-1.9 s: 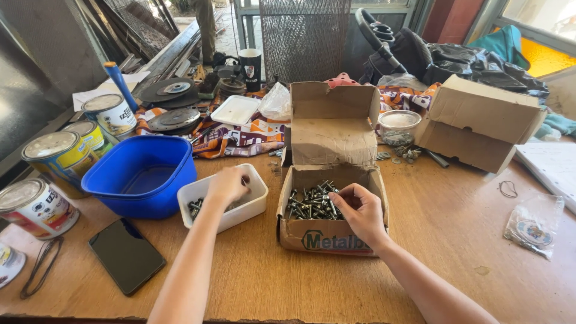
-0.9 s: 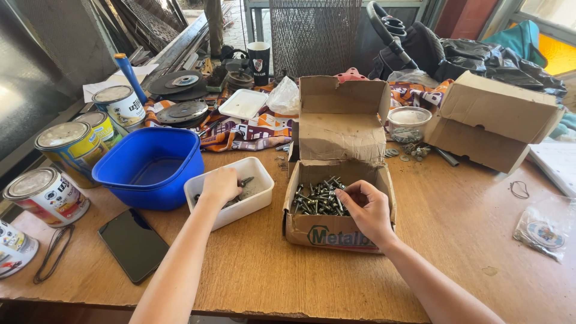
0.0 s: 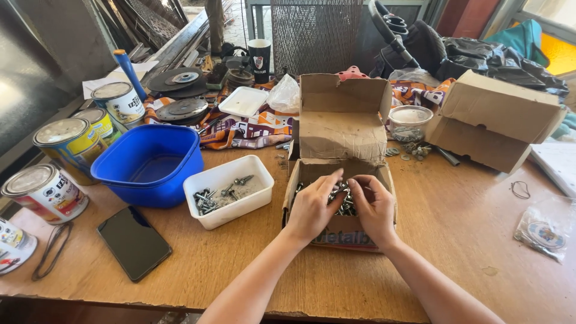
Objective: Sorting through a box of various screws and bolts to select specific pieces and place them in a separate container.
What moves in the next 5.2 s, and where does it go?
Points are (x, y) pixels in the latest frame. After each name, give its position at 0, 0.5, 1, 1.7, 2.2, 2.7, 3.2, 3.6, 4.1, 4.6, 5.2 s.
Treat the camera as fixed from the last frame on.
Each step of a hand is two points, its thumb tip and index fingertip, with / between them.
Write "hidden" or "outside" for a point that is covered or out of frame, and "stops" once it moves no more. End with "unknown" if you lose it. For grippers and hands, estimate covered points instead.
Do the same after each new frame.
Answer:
left hand: (343, 194)/(344, 171) (344, 193)/(348, 191) (344, 193)/(350, 191) (342, 190)/(349, 188) (343, 196)/(348, 193) (345, 197)/(347, 197) (339, 191)/(346, 191) (337, 187)/(343, 182) (344, 192)/(350, 191) (347, 193)/(353, 194) (346, 189)/(352, 195)
right hand: (353, 182)/(351, 181) (347, 183)/(346, 179) (349, 182)/(354, 184) (344, 185)/(345, 180) (345, 184)/(345, 182) (343, 187)/(344, 182) (338, 188)/(341, 184) (341, 193)/(341, 185) (340, 186)/(345, 179) (347, 183)/(348, 179) (347, 185)/(346, 179)

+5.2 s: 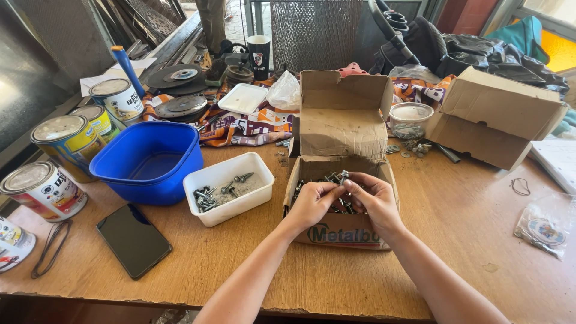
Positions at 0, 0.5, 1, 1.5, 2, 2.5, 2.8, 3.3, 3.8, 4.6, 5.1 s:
silver hex-head screw with washer: hidden hidden hidden hidden hidden (271, 160) (339, 178) (340, 182) (340, 184) (333, 174) (344, 181)
left hand: (346, 187)/(353, 192) (345, 190)/(343, 176) (239, 184)/(234, 178) (239, 194)/(233, 180) (229, 191)/(230, 187) (269, 167)/(270, 163) (334, 183)/(341, 165) (338, 186)/(342, 171) (338, 184)/(343, 173) (336, 178)/(338, 174) (341, 188)/(345, 185)
right hand: (348, 182)/(346, 177) (350, 179)/(350, 177) (347, 181)/(347, 190) (344, 183)/(344, 193) (344, 183)/(344, 193) (346, 182)/(345, 192) (353, 180)/(349, 176) (343, 185)/(344, 180) stops

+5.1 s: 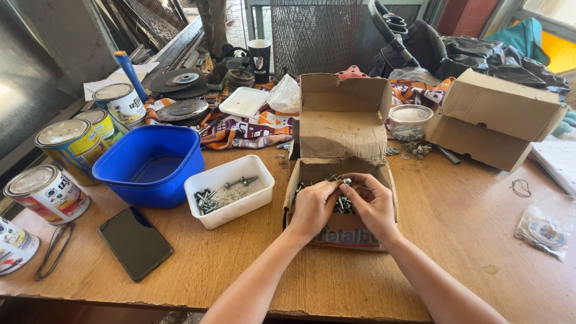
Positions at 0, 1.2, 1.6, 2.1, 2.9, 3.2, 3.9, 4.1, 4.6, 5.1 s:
left hand: (342, 188)/(346, 185) (337, 182)/(346, 185) (343, 185)/(350, 186) (345, 190)/(353, 187) (349, 192)/(358, 189) (348, 190)/(357, 191) (351, 193)/(356, 194) (350, 195)/(353, 194) (252, 188)/(245, 187) (261, 194)/(260, 184)
right hand: (343, 186)/(345, 177) (348, 181)/(348, 174) (349, 180)/(347, 174) (344, 183)/(347, 175) (347, 180)/(346, 177) (346, 180)/(346, 177) (344, 183)/(347, 180) (345, 182)/(349, 180) (344, 183)/(352, 188) (341, 184)/(348, 190)

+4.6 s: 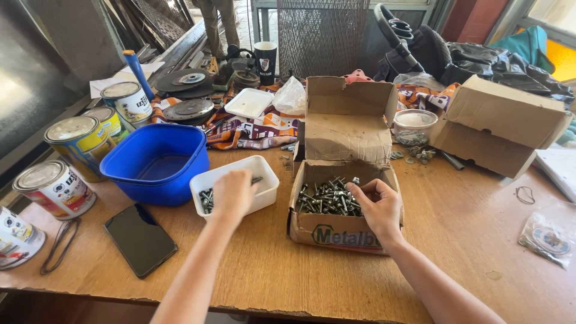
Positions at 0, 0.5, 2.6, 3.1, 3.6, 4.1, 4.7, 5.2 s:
silver hex-head screw with washer: hidden hidden (327, 175) (332, 175) (331, 175) (337, 174) (340, 171) (344, 175)
left hand: (257, 189)/(249, 187) (264, 195)/(264, 185) (327, 182)/(327, 178) (329, 182)/(330, 179) (329, 183)/(329, 178) (334, 177)/(337, 162) (346, 186)/(350, 174) (344, 188)/(349, 182)

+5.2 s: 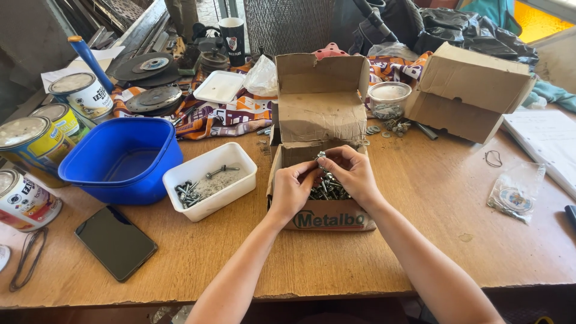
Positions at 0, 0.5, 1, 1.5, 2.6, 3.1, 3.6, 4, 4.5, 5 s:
long screw with washer: (229, 168) (229, 168) (229, 168) (229, 168) (229, 168) (229, 168) (228, 171) (249, 141) (313, 151) (326, 146)
left hand: (321, 171)/(326, 164) (324, 172)/(326, 167) (323, 174)/(330, 171) (283, 155)/(285, 149) (231, 190)/(235, 177) (231, 179)/(232, 169) (220, 175)/(223, 172) (251, 151)/(253, 143) (310, 161)/(309, 144) (322, 165)/(319, 154)
right hand: (320, 160)/(322, 152) (327, 168)/(325, 163) (323, 168)/(327, 164) (323, 169)/(330, 175) (307, 168)/(316, 172) (306, 172)/(314, 176) (305, 172)/(314, 176) (303, 176)/(314, 181) (323, 153)/(321, 147) (337, 147)/(334, 143)

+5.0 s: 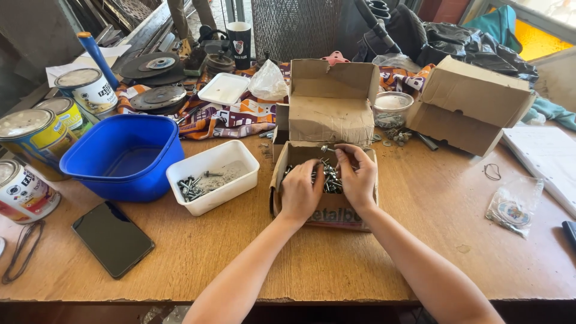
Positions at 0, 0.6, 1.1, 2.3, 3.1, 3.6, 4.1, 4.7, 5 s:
long screw with washer: (329, 148) (318, 156) (322, 160) (322, 159) hidden hidden hidden hidden hidden
silver hex-head screw with washer: (213, 174) (213, 174) (213, 174) (213, 174) (213, 174) hidden hidden (321, 156) (316, 159)
left hand: (324, 169)/(322, 157) (325, 168)/(323, 157) (324, 171)/(324, 163) (322, 173)/(333, 168) (264, 146)/(267, 141) (211, 170)/(212, 170) (263, 157)/(273, 152) (314, 170)/(315, 157) (316, 173)/(318, 164)
right hand: (340, 151)/(336, 147) (324, 159)/(327, 156) (324, 161)/(324, 156) (326, 162)/(328, 157) (328, 159)/(335, 164) (327, 158)/(333, 165) (320, 164)/(324, 158) (323, 162)/(323, 158) (318, 164)/(320, 158)

